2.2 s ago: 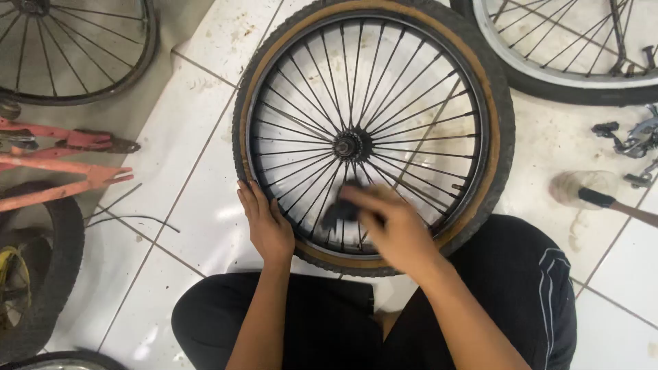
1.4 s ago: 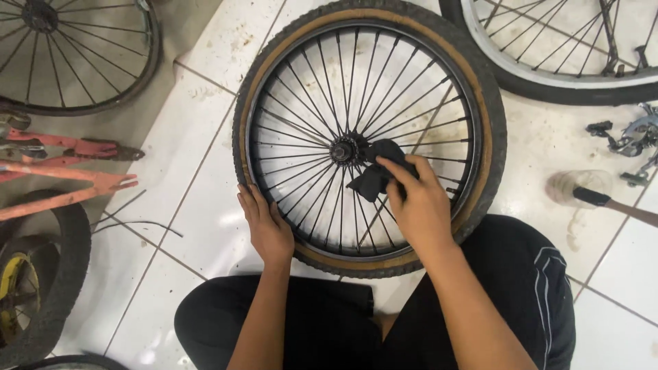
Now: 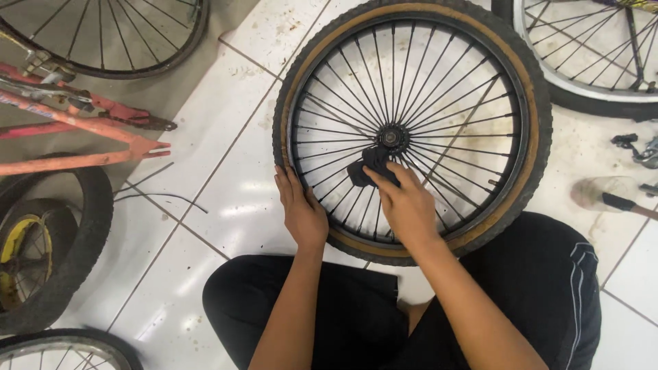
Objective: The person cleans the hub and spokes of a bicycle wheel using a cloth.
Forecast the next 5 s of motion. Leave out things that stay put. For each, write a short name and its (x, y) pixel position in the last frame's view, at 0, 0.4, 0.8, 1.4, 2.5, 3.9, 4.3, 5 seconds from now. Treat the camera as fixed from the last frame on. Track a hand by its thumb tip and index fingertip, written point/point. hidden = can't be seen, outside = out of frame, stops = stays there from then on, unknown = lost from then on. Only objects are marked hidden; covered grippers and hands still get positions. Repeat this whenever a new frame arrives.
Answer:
black cleaning cloth: (371, 168) (364, 207) (374, 175) (371, 184) (385, 173) (381, 186) (375, 196) (375, 181)
black-spoked bicycle wheel with tan-wall tire: (407, 132) (404, 134) (402, 137) (403, 147) (405, 143) (403, 137) stops
left hand: (307, 189)/(286, 166) (311, 200)/(277, 173) (317, 210)/(282, 188) (335, 246)/(313, 206) (343, 252)/(349, 230) (372, 265)/(373, 240) (346, 256)/(347, 231) (369, 264)/(369, 247)
right hand: (383, 184)/(368, 174) (373, 219)/(361, 205) (380, 202)/(362, 190) (377, 204)/(359, 188) (392, 201)/(369, 184) (389, 189)/(375, 175) (391, 207)/(373, 189) (397, 197)/(378, 179)

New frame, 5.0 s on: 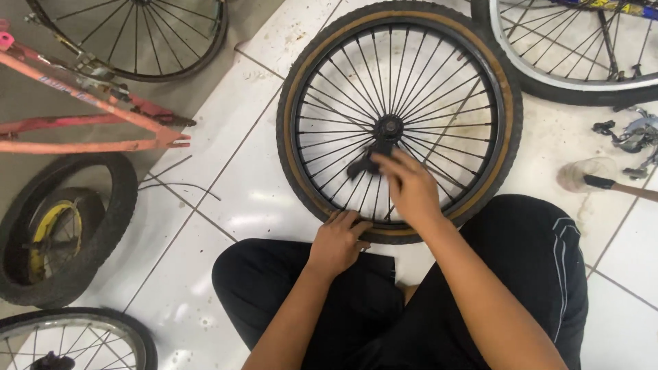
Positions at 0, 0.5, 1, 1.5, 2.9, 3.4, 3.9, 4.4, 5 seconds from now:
black cleaning cloth: (371, 160) (359, 188) (368, 181) (369, 160) (364, 187) (377, 178) (365, 181) (380, 159) (368, 149)
left hand: (368, 243)/(368, 227) (342, 236)/(343, 210) (364, 244)/(365, 222) (351, 239)/(329, 185) (352, 215)/(351, 198) (355, 216)/(361, 203) (352, 215)/(347, 187) (348, 211)/(340, 183) (353, 209)/(328, 174)
right hand: (391, 175)/(374, 159) (366, 204)/(357, 198) (377, 199)/(361, 190) (375, 180)/(357, 166) (372, 193)/(354, 184) (379, 193)/(363, 184) (376, 204)/(357, 196) (385, 181)/(369, 170) (378, 177)/(358, 163)

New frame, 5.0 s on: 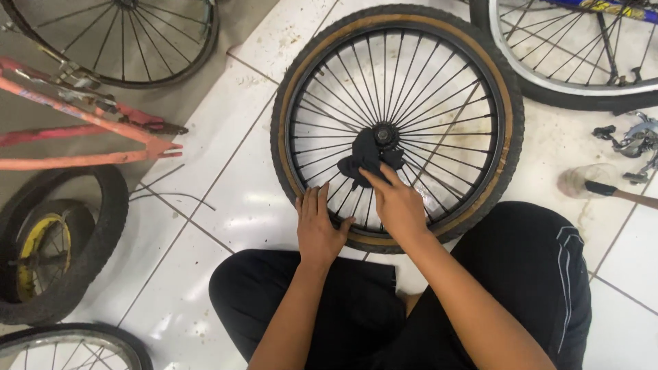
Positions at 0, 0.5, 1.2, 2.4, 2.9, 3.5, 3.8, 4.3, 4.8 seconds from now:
black cleaning cloth: (367, 158) (371, 147) (367, 164) (374, 160) (376, 166) (377, 179) (378, 175) (380, 170) (372, 149)
left hand: (352, 219)/(326, 183) (371, 231)/(336, 182) (374, 238)/(335, 183) (361, 257)/(353, 192) (357, 264)/(375, 212) (358, 256)/(358, 198) (373, 262)/(375, 207) (353, 227)/(328, 188) (362, 237)/(346, 202)
right hand: (378, 187)/(357, 172) (377, 176)/(362, 159) (381, 189)/(359, 177) (380, 181)/(361, 165) (388, 181)/(368, 169) (383, 197)/(360, 177) (384, 196)/(361, 186) (389, 191)/(370, 178) (382, 177)/(368, 161)

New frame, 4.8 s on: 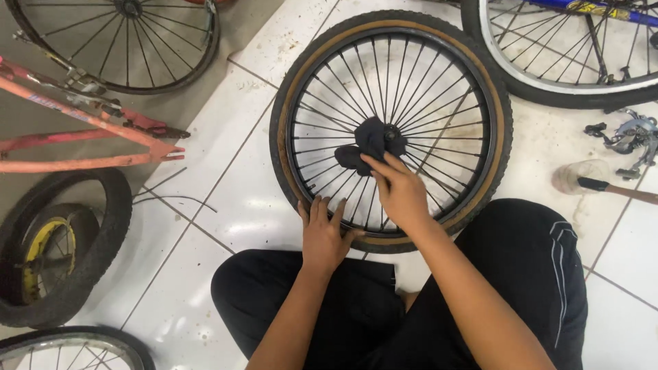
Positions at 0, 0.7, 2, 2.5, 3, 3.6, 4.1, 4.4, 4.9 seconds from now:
black cleaning cloth: (367, 147) (361, 159) (367, 178) (373, 174) (371, 155) (354, 178) (367, 168) (356, 198) (360, 200)
left hand: (360, 234)/(344, 200) (352, 250)/(343, 197) (355, 257)/(344, 192) (349, 251)/(333, 186) (365, 255)/(355, 193) (356, 253)/(326, 185) (368, 253)/(343, 188) (353, 252)/(348, 191) (367, 255)/(361, 198)
right hand: (377, 174)/(363, 158) (374, 185)/(351, 168) (378, 204)/(357, 191) (383, 200)/(363, 186) (369, 176)/(354, 158) (364, 204)/(343, 190) (375, 188)/(358, 168) (365, 208)/(352, 199) (371, 216)/(361, 207)

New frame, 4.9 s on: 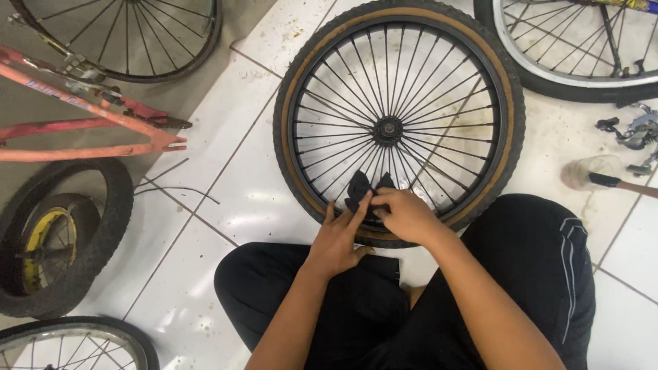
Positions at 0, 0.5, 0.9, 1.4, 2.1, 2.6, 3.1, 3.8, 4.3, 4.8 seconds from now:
black cleaning cloth: (367, 195) (374, 154) (382, 157) (377, 189) (370, 200) (367, 200) (371, 180) (374, 146) (371, 153) (374, 174)
left hand: (373, 251)/(369, 193) (353, 209)/(327, 171) (366, 217)/(347, 180) (369, 234)/(358, 189) (343, 208)/(342, 200) (342, 208)/(338, 188) (351, 218)/(344, 183) (362, 232)/(359, 189) (341, 205)/(326, 176) (357, 220)/(346, 185)
right hand: (379, 212)/(367, 203) (379, 182)/(363, 163) (386, 172)/(374, 158) (386, 196)/(367, 184) (375, 206)/(364, 191) (376, 205)/(365, 191) (380, 194)/(374, 175) (378, 171)/(369, 157) (383, 167)/(371, 156) (394, 187)/(375, 176)

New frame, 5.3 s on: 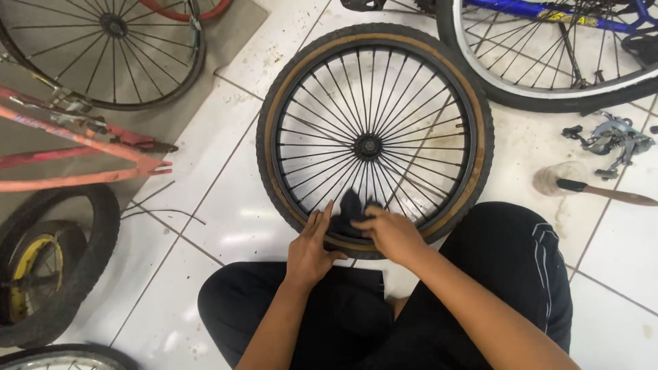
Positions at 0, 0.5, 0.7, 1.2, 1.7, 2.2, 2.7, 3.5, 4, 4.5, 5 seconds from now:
black cleaning cloth: (354, 215) (361, 179) (358, 202) (357, 163) (362, 206) (352, 221) (362, 212) (355, 188) (338, 192) (349, 173) (352, 180)
left hand: (345, 257)/(331, 201) (356, 259)/(332, 200) (356, 259)/(332, 200) (357, 257)/(329, 198) (359, 256)/(330, 197) (358, 258)/(330, 199) (357, 258)/(331, 200) (319, 213)/(299, 197) (313, 217)/(291, 193) (321, 224)/(319, 221) (335, 241)/(337, 230)
right hand: (372, 232)/(356, 229) (368, 195)/(358, 184) (369, 220)/(354, 210) (371, 180)/(363, 169) (373, 218)/(370, 212) (372, 234)/(363, 234) (383, 225)/(374, 226) (365, 193)/(363, 183) (352, 208)/(340, 200) (359, 194)/(343, 181) (364, 198)/(347, 188)

